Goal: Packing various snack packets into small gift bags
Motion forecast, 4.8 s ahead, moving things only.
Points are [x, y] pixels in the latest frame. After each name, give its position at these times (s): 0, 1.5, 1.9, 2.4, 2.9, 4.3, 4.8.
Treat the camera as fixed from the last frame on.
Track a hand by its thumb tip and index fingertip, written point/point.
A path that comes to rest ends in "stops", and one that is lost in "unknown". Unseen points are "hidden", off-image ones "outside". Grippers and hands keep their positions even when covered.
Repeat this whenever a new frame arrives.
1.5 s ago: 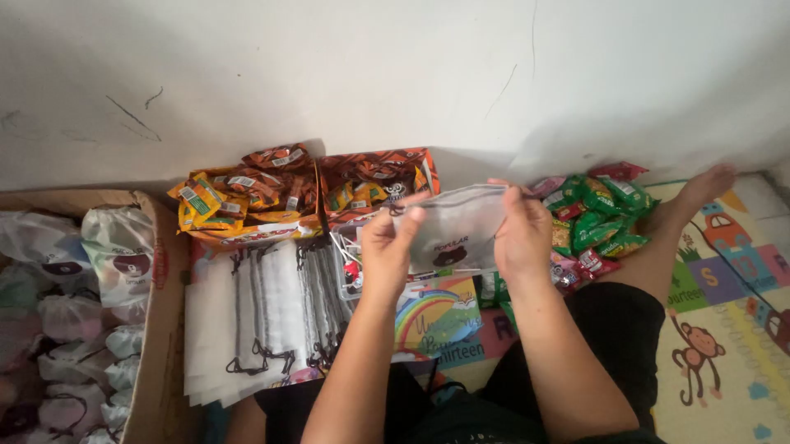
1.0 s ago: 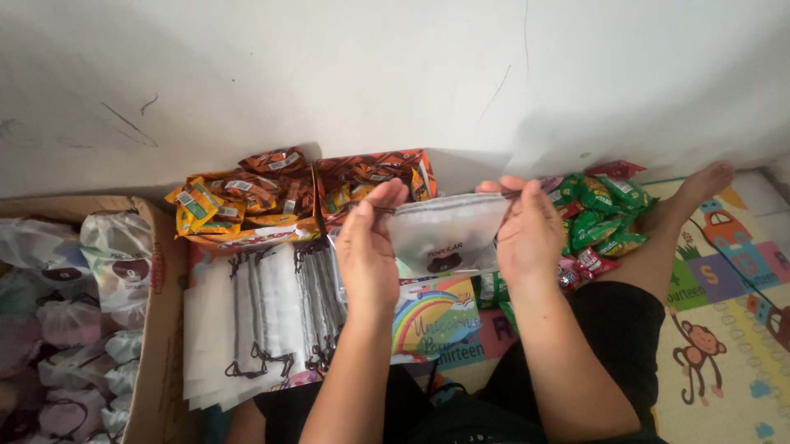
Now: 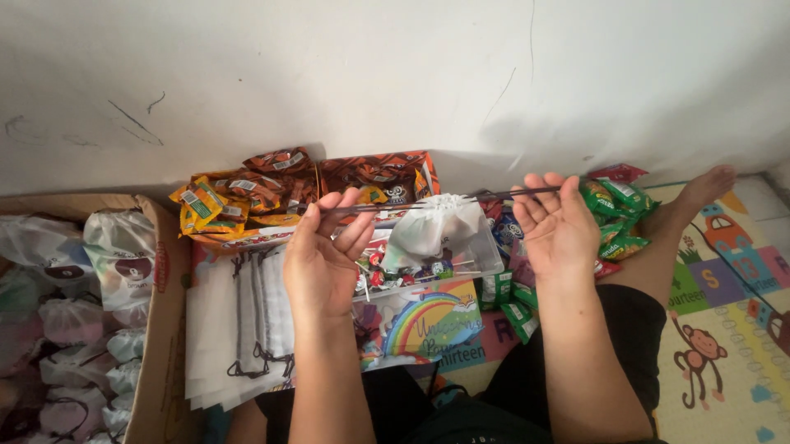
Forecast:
filled frosted drawstring bag with bear print: [432, 232] [435, 238] [461, 224] [431, 230] [427, 232] [433, 249] [438, 254]
left hand: [311, 209]/[336, 198] [433, 243]/[389, 183] [387, 251]/[398, 213] [409, 227]/[399, 204] [381, 211]/[388, 200] [414, 237]/[411, 209] [426, 238]/[428, 237]
right hand: [576, 182]/[550, 180] [489, 246]/[475, 204] [474, 233]/[474, 207] [479, 207]/[472, 190] [490, 209]/[480, 198] [468, 237]/[479, 219] [455, 236]/[462, 236]

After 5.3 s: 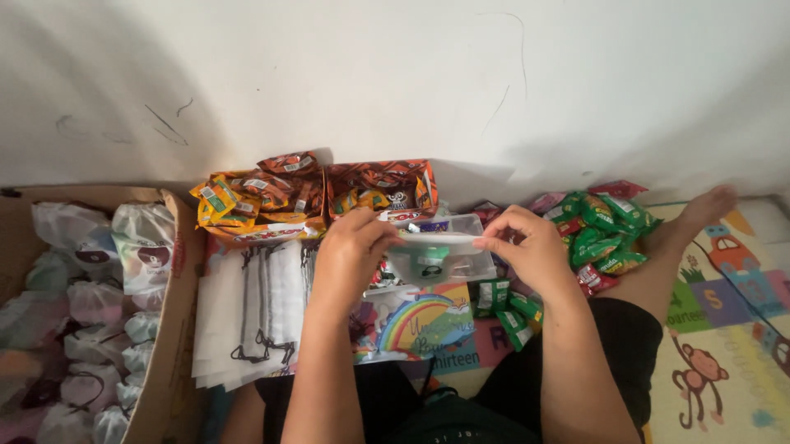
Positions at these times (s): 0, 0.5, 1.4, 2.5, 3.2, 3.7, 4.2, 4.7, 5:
filled frosted drawstring bag with bear print: [434, 255] [453, 195] [436, 230] [391, 221] [368, 221] [353, 223] [67, 242] [141, 257] [154, 258]
left hand: [399, 238]/[394, 237] [357, 209]/[398, 224] [431, 262]/[409, 216] [405, 239]/[357, 206] [365, 228]/[349, 218] [352, 233]/[334, 224] [92, 277]/[51, 249] [146, 280]/[125, 237] [162, 280]/[137, 256]
right hand: [474, 244]/[484, 238] [491, 228]/[508, 233] [457, 250]/[469, 208] [460, 235]/[471, 209] [398, 230]/[408, 223] [408, 219]/[410, 220] [435, 236]/[431, 237] [422, 253]/[419, 251] [421, 255]/[418, 255]

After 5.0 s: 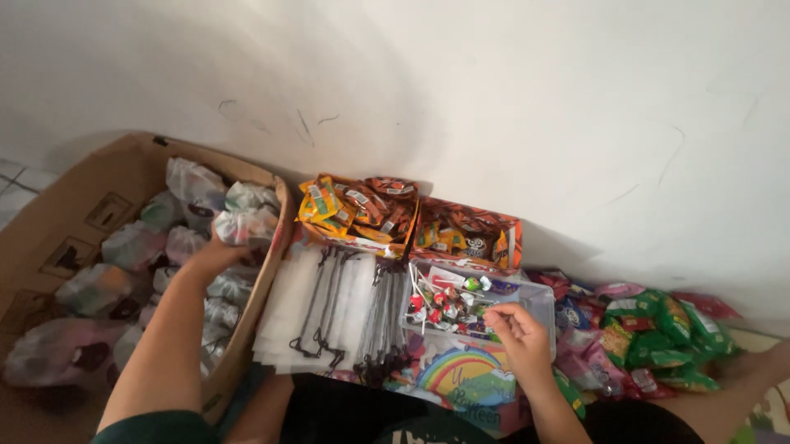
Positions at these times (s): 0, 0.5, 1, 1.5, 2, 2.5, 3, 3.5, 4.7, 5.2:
pink panda snack packet: hidden [580, 343] [580, 343] [580, 343] [585, 342] [544, 339] [513, 316] [534, 282] [499, 285] [499, 285]
left hand: [247, 252]/[232, 222] [332, 273]/[343, 236] [487, 391]/[511, 380] [479, 362]/[493, 335] [482, 360]/[495, 338] [505, 326]/[528, 321] [519, 349]/[502, 298] [527, 344]/[518, 300] [531, 342]/[534, 309] [529, 340]/[527, 311]
right hand: [491, 316]/[486, 313] [532, 307]/[530, 302] [614, 337]/[616, 330] [596, 344]/[587, 321] [597, 342]/[595, 332] [571, 355]/[571, 356] [530, 335]/[552, 304] [558, 299]/[588, 286] [595, 322]/[604, 312] [539, 388]/[555, 360]

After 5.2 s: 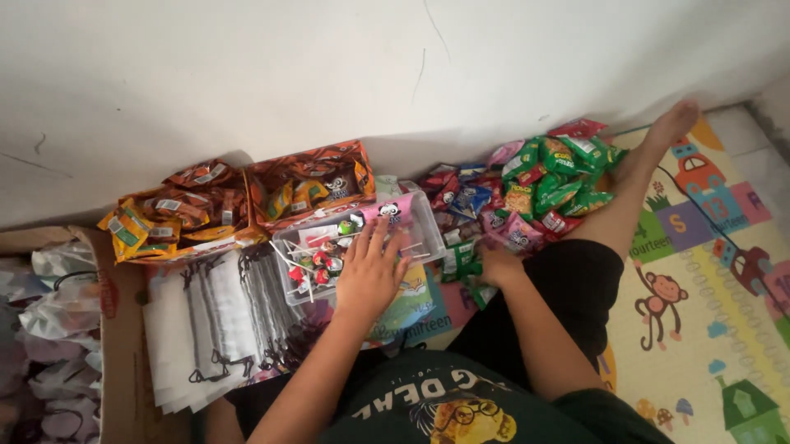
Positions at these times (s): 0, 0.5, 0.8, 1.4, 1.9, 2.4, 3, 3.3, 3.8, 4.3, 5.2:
green Garuda Rosta snack packet: hidden [496, 215] [437, 269] [398, 259] [395, 235] [381, 240] stops
small brown snack packet: hidden hidden hidden hidden hidden hidden hidden hidden [361, 241] [394, 259] [400, 247]
left hand: [410, 259]/[400, 233] [407, 258]/[400, 228] [428, 287]/[398, 235] [412, 282]/[382, 253] [362, 270]/[346, 248] [394, 287]/[391, 256] [393, 292]/[399, 266] [391, 293]/[399, 267] [367, 286]/[352, 257] [400, 279]/[395, 283] [200, 302]/[168, 291]
right hand: [470, 282]/[477, 250] [506, 221]/[511, 201] [444, 286]/[434, 246] [415, 274]/[415, 247] [411, 238]/[410, 198] [390, 227]/[390, 194] [331, 185]/[325, 166] [329, 186]/[327, 173] [384, 239]/[333, 217] [405, 262]/[421, 207] [411, 250]/[408, 235]

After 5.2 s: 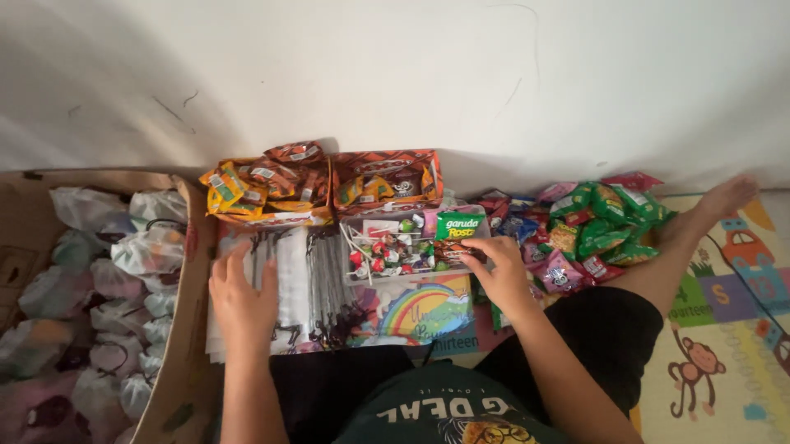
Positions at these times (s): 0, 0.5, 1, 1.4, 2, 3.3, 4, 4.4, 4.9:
frosted drawstring bag with bear print: hidden hidden [298, 286] [299, 279] [316, 279] [358, 256] [394, 245] [389, 255] [380, 251]
left hand: [270, 264]/[247, 249] [309, 278]/[276, 255] [274, 280]/[275, 262] [279, 285]/[283, 254] [315, 283]/[290, 255] [407, 252]/[389, 227] [402, 257]/[412, 241] [410, 264]/[412, 234] [433, 274]/[429, 227]
right hand: [464, 257]/[463, 243] [418, 260]/[412, 252] [288, 286]/[279, 286] [304, 284]/[301, 285] [334, 283]/[335, 285] [411, 248]/[414, 249] [453, 228]/[464, 216] [471, 235]/[479, 227] [476, 241]/[494, 230]

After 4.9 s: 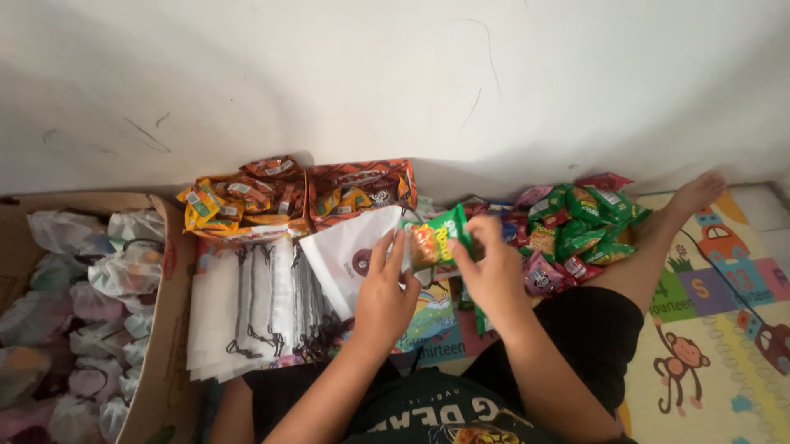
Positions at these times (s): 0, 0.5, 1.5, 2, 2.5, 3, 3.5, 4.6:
pink panda snack packet: [425, 226] [425, 226] [425, 226] [425, 226] [445, 229] [452, 217] [425, 257] [379, 273]
green Garuda Rosta snack packet: [437, 239] [396, 237] [383, 248] [305, 224] [316, 231] [352, 238] [367, 244] [371, 238]
frosted drawstring bag with bear print: [354, 257] [371, 242] [409, 269] [340, 226] [355, 230] [385, 244] [396, 258] [390, 256]
left hand: [408, 277]/[402, 231] [425, 292]/[431, 246] [387, 271]/[374, 250] [328, 245]/[303, 234] [340, 246]/[319, 239] [366, 261]/[346, 245] [397, 289]/[372, 243] [382, 278]/[358, 236]
right hand: [447, 242]/[464, 231] [423, 263]/[410, 253] [432, 251]/[423, 240] [450, 218]/[446, 206] [445, 240]/[441, 229] [467, 218]/[468, 211] [437, 263]/[437, 249] [413, 276]/[414, 256]

